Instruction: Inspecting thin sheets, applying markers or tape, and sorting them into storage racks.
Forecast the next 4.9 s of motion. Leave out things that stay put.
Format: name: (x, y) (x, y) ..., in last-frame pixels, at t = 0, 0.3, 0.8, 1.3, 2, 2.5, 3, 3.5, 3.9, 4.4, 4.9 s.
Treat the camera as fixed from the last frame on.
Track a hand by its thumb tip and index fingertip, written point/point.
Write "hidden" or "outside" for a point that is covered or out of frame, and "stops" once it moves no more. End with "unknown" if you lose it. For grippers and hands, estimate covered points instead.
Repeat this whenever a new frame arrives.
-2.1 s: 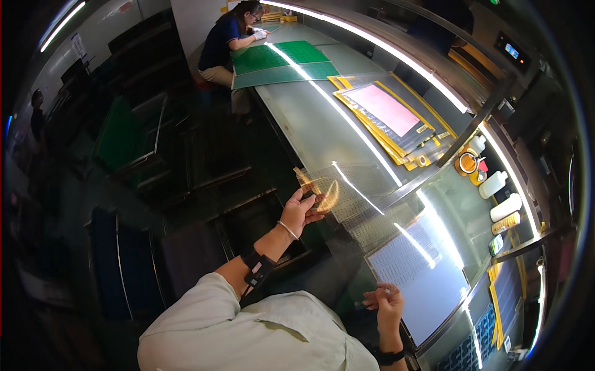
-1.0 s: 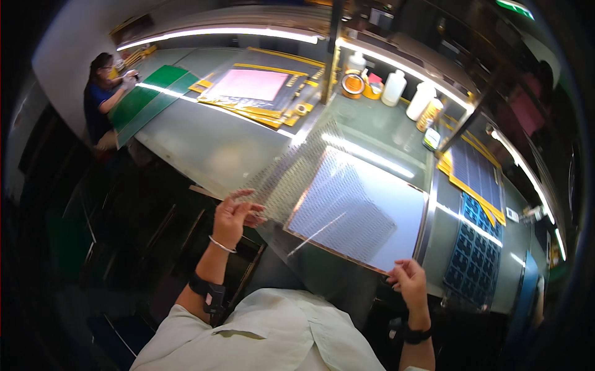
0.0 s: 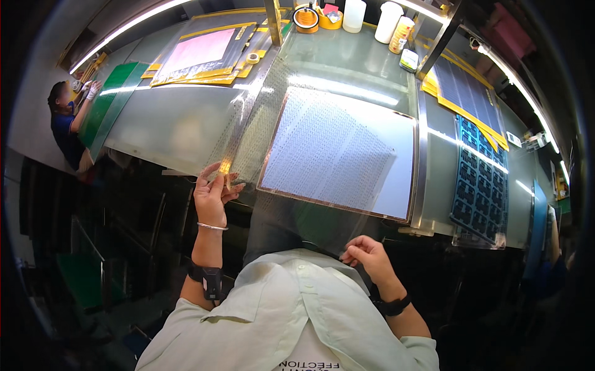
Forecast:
clear film with fine printed pattern: (305, 160) (301, 146) (321, 123) (339, 107) (339, 153) (337, 155) (339, 156) (337, 155) (342, 155) (344, 153) (332, 161)
left hand: (220, 174)/(220, 163) (222, 172)/(221, 162) (205, 143)/(210, 128) (172, 131)/(167, 123) (262, 178)/(261, 170) (257, 181)/(256, 177) (255, 184)/(256, 179) (254, 183)/(252, 182) (263, 188)/(260, 185) (263, 185)/(268, 199) (252, 197)/(248, 198)
right hand: (352, 247)/(348, 247) (359, 239)/(357, 241) (456, 104)/(486, 61) (458, 171)/(457, 169) (402, 219)/(408, 220) (401, 220)/(408, 223) (404, 220)/(410, 223) (403, 218)/(410, 221) (408, 219)/(413, 223) (409, 218)/(416, 198) (403, 141)/(407, 124)

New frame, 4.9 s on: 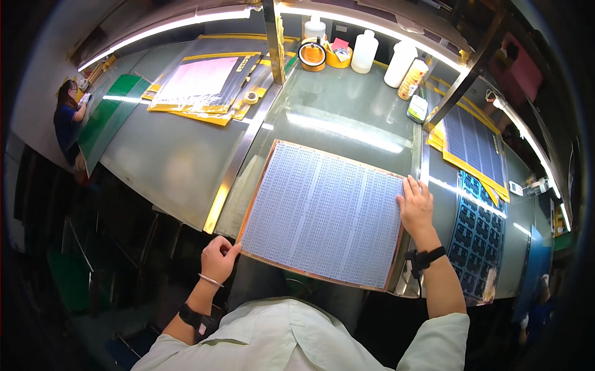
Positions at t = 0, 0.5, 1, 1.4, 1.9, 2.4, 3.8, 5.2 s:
clear film with fine printed pattern: (324, 213) (327, 217) (324, 218) (324, 218) (327, 219) (387, 124) hidden hidden
copper-edged pale blue panel: (324, 213) (327, 217) (324, 218) (324, 218) (327, 219) (387, 124) hidden hidden
yellow-edged sleeve with pink paper: (199, 81) (199, 81) (199, 81) (199, 81) (199, 81) (199, 81) (199, 81) (175, 98)
left hand: (239, 248)/(234, 248) (290, 169)/(280, 143) (285, 163)/(274, 138) (303, 273)/(316, 249) (246, 237)/(254, 242) (205, 218)/(234, 213) (208, 189)/(190, 178) (190, 134)/(196, 139)
right hand: (400, 199)/(405, 182) (401, 201)/(409, 182) (377, 276)/(394, 243) (366, 302)/(382, 279) (375, 283)/(363, 274) (432, 288)/(425, 269) (198, 96)/(201, 107) (210, 125)/(214, 123)

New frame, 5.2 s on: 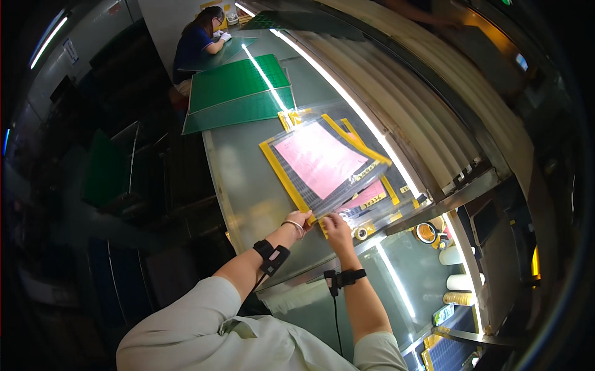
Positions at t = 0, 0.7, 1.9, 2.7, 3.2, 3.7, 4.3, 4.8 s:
yellow-edged sleeve with pink paper: (323, 160) (328, 161) (311, 183) stops
yellow-edged sleeve with skewed pink paper: (342, 181) (338, 188) (288, 231) (288, 228) (288, 232) stops
left hand: (311, 206)/(312, 211) (313, 196)/(312, 192) (275, 271)/(276, 270) (289, 285)/(291, 269) (299, 284)/(300, 260) (298, 281)/(300, 273) stops
right hand: (331, 219)/(334, 217) (320, 227)/(319, 226) (334, 267)/(330, 266) (320, 267)/(319, 265) (322, 278)/(320, 278) (324, 281)/(321, 278) (325, 283)/(340, 279) (321, 278)/(323, 273)

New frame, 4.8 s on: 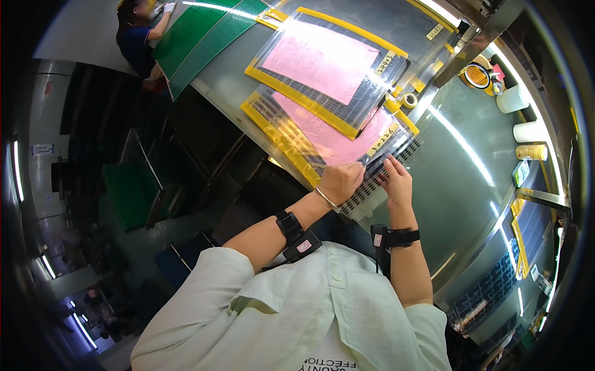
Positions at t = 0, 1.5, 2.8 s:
yellow-edged sleeve with skewed pink paper: (325, 125) (335, 139) (323, 133)
black patterned film sheet: (381, 169) (405, 195) (452, 228)
left hand: (363, 171)/(361, 169) (330, 187)/(339, 191) (295, 139)/(299, 141)
right hand: (388, 161)/(386, 155) (433, 194)/(430, 192) (465, 278)/(464, 277)

